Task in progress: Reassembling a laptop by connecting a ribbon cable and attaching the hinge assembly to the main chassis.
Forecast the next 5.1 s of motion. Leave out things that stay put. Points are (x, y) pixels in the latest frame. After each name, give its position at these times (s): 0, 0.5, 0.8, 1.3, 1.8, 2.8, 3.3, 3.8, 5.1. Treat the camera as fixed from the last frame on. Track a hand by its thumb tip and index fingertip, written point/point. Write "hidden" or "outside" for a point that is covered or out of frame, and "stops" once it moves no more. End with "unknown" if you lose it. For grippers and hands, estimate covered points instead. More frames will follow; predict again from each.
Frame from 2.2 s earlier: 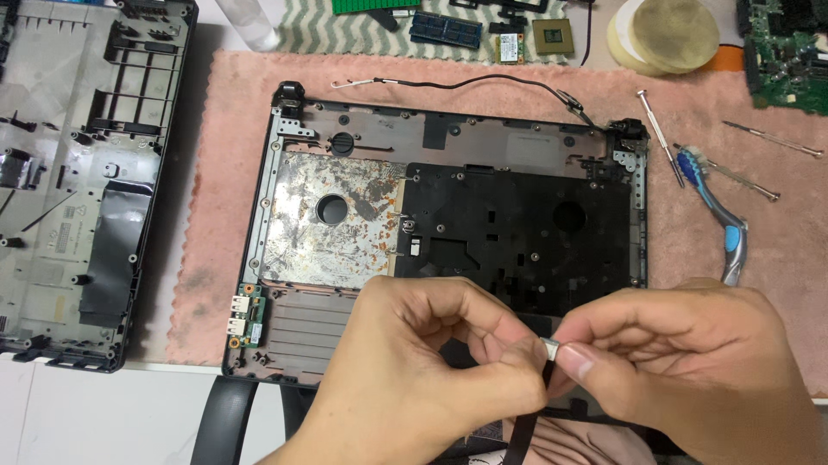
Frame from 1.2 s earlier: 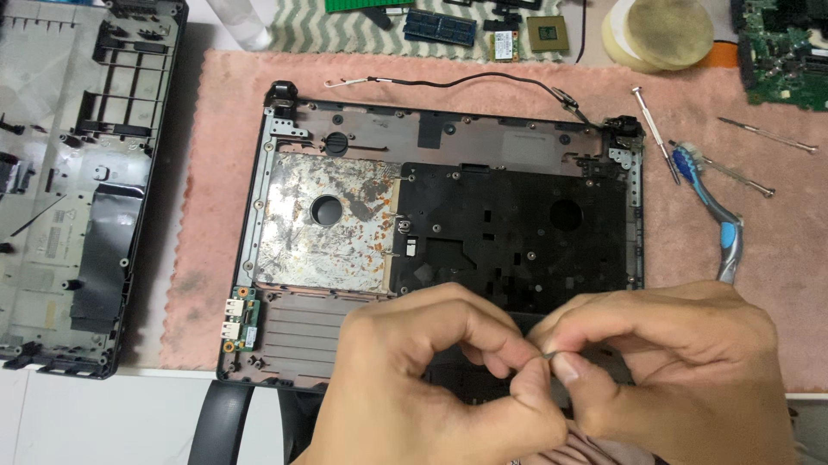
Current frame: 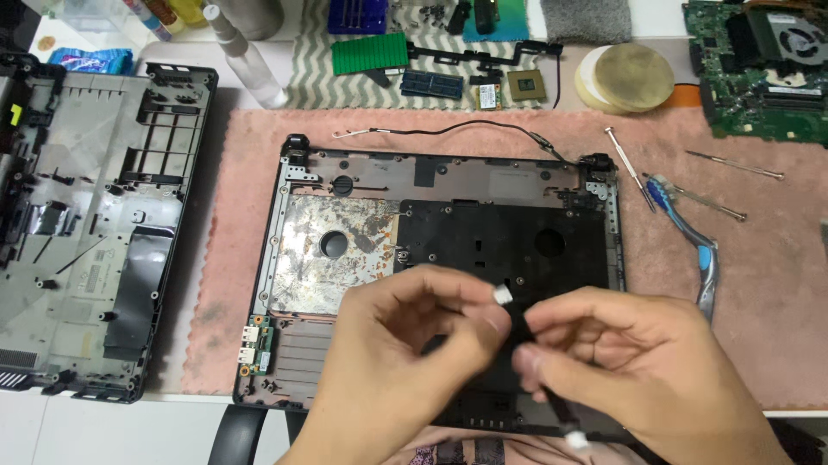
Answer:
black flat ribbon cable: (534, 362) (597, 307) (551, 359) (510, 317) (528, 339) (492, 389) (572, 373) (548, 383) (525, 311)
left hand: (502, 322)/(499, 316) (538, 400)/(522, 394) (518, 346)/(516, 331) (508, 335)/(503, 340) (524, 360)/(527, 360) (498, 305)/(495, 322) (522, 326)/(534, 340) (530, 353)/(528, 349) (525, 327)/(527, 310)
right hand: (525, 371)/(516, 331) (600, 312)/(607, 188) (549, 325)/(532, 267) (526, 342)/(523, 289) (545, 340)/(539, 348) (513, 349)/(511, 335) (554, 330)/(549, 341) (546, 346)/(546, 358) (546, 327)/(534, 320)

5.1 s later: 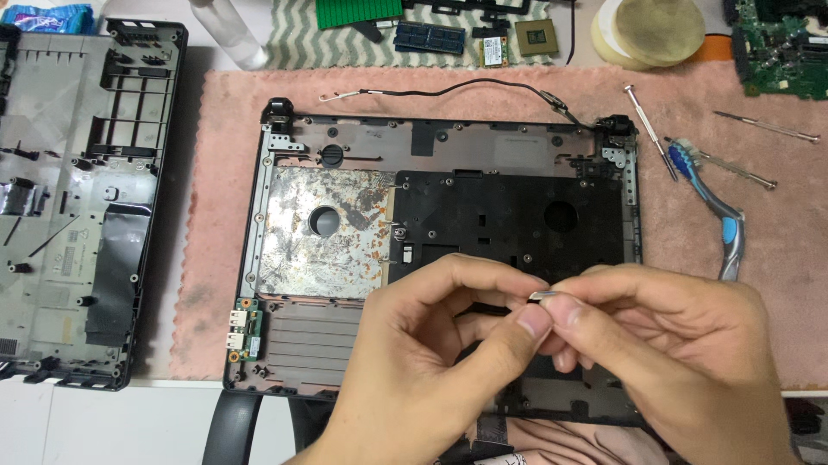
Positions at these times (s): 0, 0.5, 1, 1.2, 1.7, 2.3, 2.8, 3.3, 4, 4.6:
black flat ribbon cable: (538, 298) (541, 309) (528, 350) (547, 358) (558, 389) (555, 386) (533, 363) (531, 336) (534, 326) (563, 458)
left hand: (542, 322)/(543, 300) (538, 326)/(538, 314) (540, 326)/(537, 306) (536, 326)/(539, 321) (535, 341)/(539, 328) (541, 370)/(541, 338) (543, 343)/(548, 310) (532, 357)/(531, 352) (536, 310)/(536, 295) (575, 395)/(556, 382)
right hand: (559, 314)/(545, 306) (561, 307)/(552, 302) (563, 293)/(553, 299) (561, 296)/(552, 318) (551, 315)/(540, 357) (547, 329)/(549, 377) (562, 311)/(557, 330) (548, 325)/(545, 340) (561, 296)/(551, 311) (601, 388)/(585, 391)

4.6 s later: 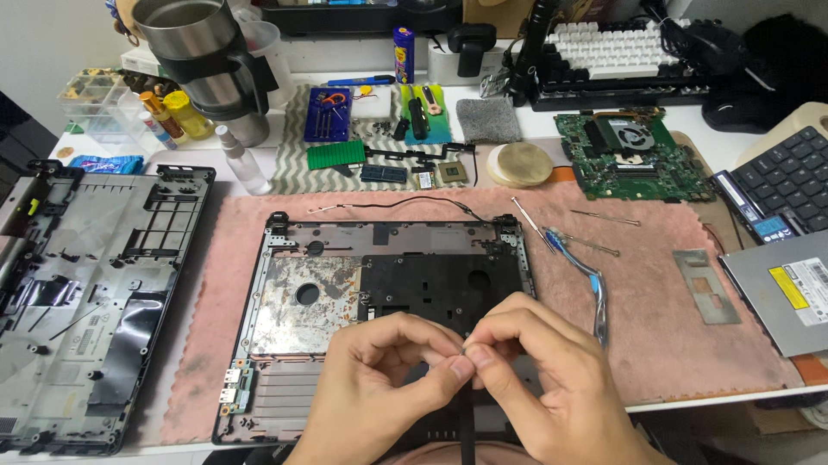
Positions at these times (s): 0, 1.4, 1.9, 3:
black flat ribbon cable: (466, 411) (420, 421) (424, 423) (478, 345)
left hand: (470, 370)/(461, 368) (463, 365)/(437, 330) (465, 376)/(440, 343) (460, 362)/(443, 347)
right hand: (476, 352)/(473, 363) (480, 359)/(474, 363) (480, 365)/(478, 367) (487, 336)/(479, 344)

